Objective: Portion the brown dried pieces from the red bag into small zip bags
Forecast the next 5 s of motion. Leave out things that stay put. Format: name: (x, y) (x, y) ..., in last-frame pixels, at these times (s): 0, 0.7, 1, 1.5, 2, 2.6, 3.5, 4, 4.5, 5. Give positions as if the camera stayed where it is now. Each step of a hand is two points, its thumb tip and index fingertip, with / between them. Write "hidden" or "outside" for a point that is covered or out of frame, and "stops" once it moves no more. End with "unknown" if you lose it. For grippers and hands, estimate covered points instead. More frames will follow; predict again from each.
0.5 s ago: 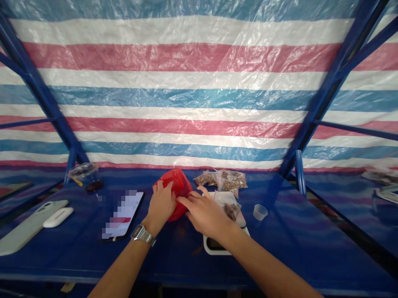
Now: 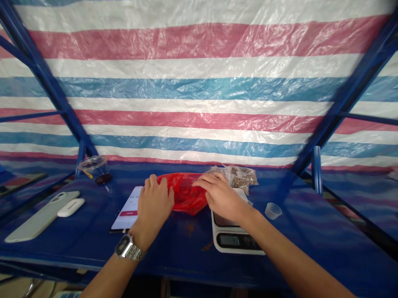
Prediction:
red plastic bag: (183, 192) (177, 189) (178, 191) (178, 191) (175, 188) (184, 202) (184, 200) (183, 200) (184, 200) (186, 197)
small clear zip bag: (241, 199) (241, 204) (233, 196) (219, 198) (186, 191) (191, 196) (184, 187) (182, 185) (191, 182) (275, 188)
left hand: (169, 187)/(165, 187) (197, 191)/(199, 182) (217, 194)/(213, 197) (209, 186)/(214, 192) (174, 196)/(180, 186) (186, 208)/(184, 190) (192, 199)/(186, 185) (186, 196)/(183, 183) (185, 192)/(185, 177) (183, 182)/(178, 167)
right hand: (209, 190)/(193, 187) (239, 193)/(236, 184) (229, 196)/(226, 179) (222, 181)/(218, 182) (195, 179)/(192, 183) (192, 185)/(190, 187) (189, 179)/(183, 170) (190, 177)/(180, 166) (200, 175)/(192, 165) (284, 184)/(283, 179)

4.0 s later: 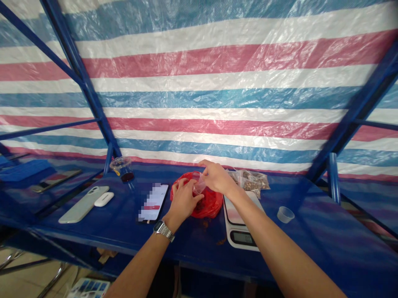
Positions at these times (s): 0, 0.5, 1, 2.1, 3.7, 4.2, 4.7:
small clear zip bag: (200, 183) (207, 181) (288, 192) (294, 191) hidden (206, 182) hidden
left hand: (201, 195)/(198, 183) (200, 191)/(201, 177) (199, 182)/(195, 168) (194, 181)/(193, 173) (185, 189)/(187, 178) (184, 188)/(188, 176) (189, 181)/(185, 173)
right hand: (206, 177)/(196, 167) (214, 176)/(207, 166) (298, 189)/(296, 184) (288, 193)/(285, 185) (214, 190)/(211, 190) (207, 184)/(203, 179) unknown

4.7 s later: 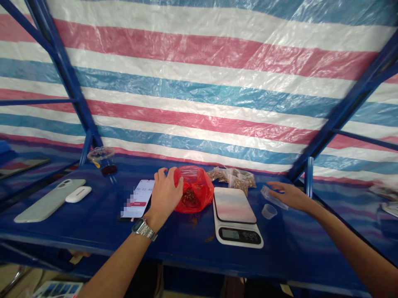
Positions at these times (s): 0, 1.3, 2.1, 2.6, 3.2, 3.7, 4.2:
red plastic bag: (192, 190) (199, 189) (199, 189) (199, 189) (185, 191) (184, 187) (184, 186)
small clear zip bag: hidden (233, 195) (226, 193) (196, 179) (194, 174) (192, 177) (195, 176)
left hand: (180, 178)/(176, 169) (229, 191)/(222, 200) (216, 187)/(211, 195) (186, 178)/(189, 183) (178, 200)/(189, 181) (196, 188)/(190, 184) (195, 188)/(197, 176)

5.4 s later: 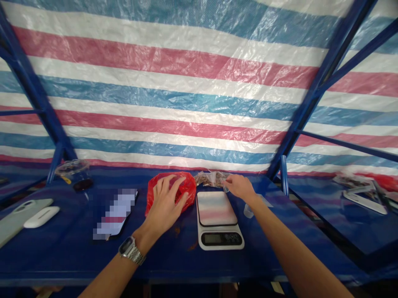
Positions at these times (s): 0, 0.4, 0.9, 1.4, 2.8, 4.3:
small clear zip bag: (224, 182) (223, 179) (201, 193) (195, 198) (193, 200) (173, 177)
left hand: (184, 192)/(185, 179) (188, 193)/(190, 182) (206, 196)/(204, 199) (202, 201)/(202, 203) (195, 200)/(194, 208) (150, 190)/(160, 180)
right hand: (226, 181)/(228, 184) (227, 181)/(227, 185) (202, 195)/(200, 195) (197, 198)/(197, 200) (191, 203)/(191, 202) (174, 183)/(172, 171)

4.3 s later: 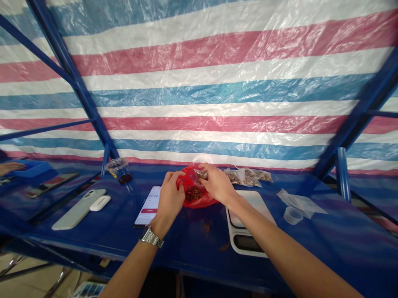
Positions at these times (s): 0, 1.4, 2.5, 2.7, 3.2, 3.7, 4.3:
red plastic bag: (195, 189) (194, 188) (202, 186) (204, 186) (203, 186) (191, 184) (194, 185)
small clear zip bag: (200, 174) (195, 179) (302, 203) (310, 206) stops
small clear zip bag: hidden hidden hidden hidden (253, 177) (238, 175) (238, 202)
left hand: (178, 186)/(187, 176) (201, 187)/(196, 177) (197, 178)/(193, 164) (200, 179)/(196, 165) (199, 181)/(198, 172) (218, 188)/(222, 181) (226, 189)/(224, 200)
right hand: (201, 179)/(198, 168) (200, 177)/(194, 167) (318, 199)/(305, 190) (310, 197)/(297, 190) (261, 175)/(257, 178) (237, 175)/(235, 179) (225, 199)/(229, 205)

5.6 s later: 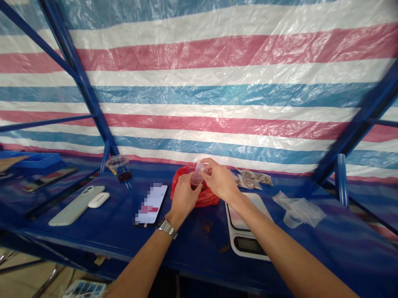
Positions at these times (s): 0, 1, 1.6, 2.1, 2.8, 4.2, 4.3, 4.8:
red plastic bag: (196, 187) (205, 186) (199, 184) (195, 183) (195, 183) (199, 187) (197, 186) (196, 186)
small clear zip bag: (199, 174) (301, 210) (307, 207) stops
small clear zip bag: (250, 180) (250, 180) (250, 178) (225, 195) (226, 196) (210, 172) (209, 173) (198, 176)
left hand: (200, 184)/(199, 173) (203, 179)/(197, 163) (210, 184)/(211, 176) (226, 191)/(222, 199) (227, 191)/(222, 201) (194, 177)/(193, 177) (195, 181)/(192, 175) (201, 183)/(197, 169)
right hand: (202, 172)/(199, 163) (313, 197)/(305, 186) (250, 180)/(248, 183) (227, 196)/(227, 199) (223, 198)/(221, 200) (216, 166)/(217, 166) (212, 165)/(214, 163) (200, 172)/(195, 167)

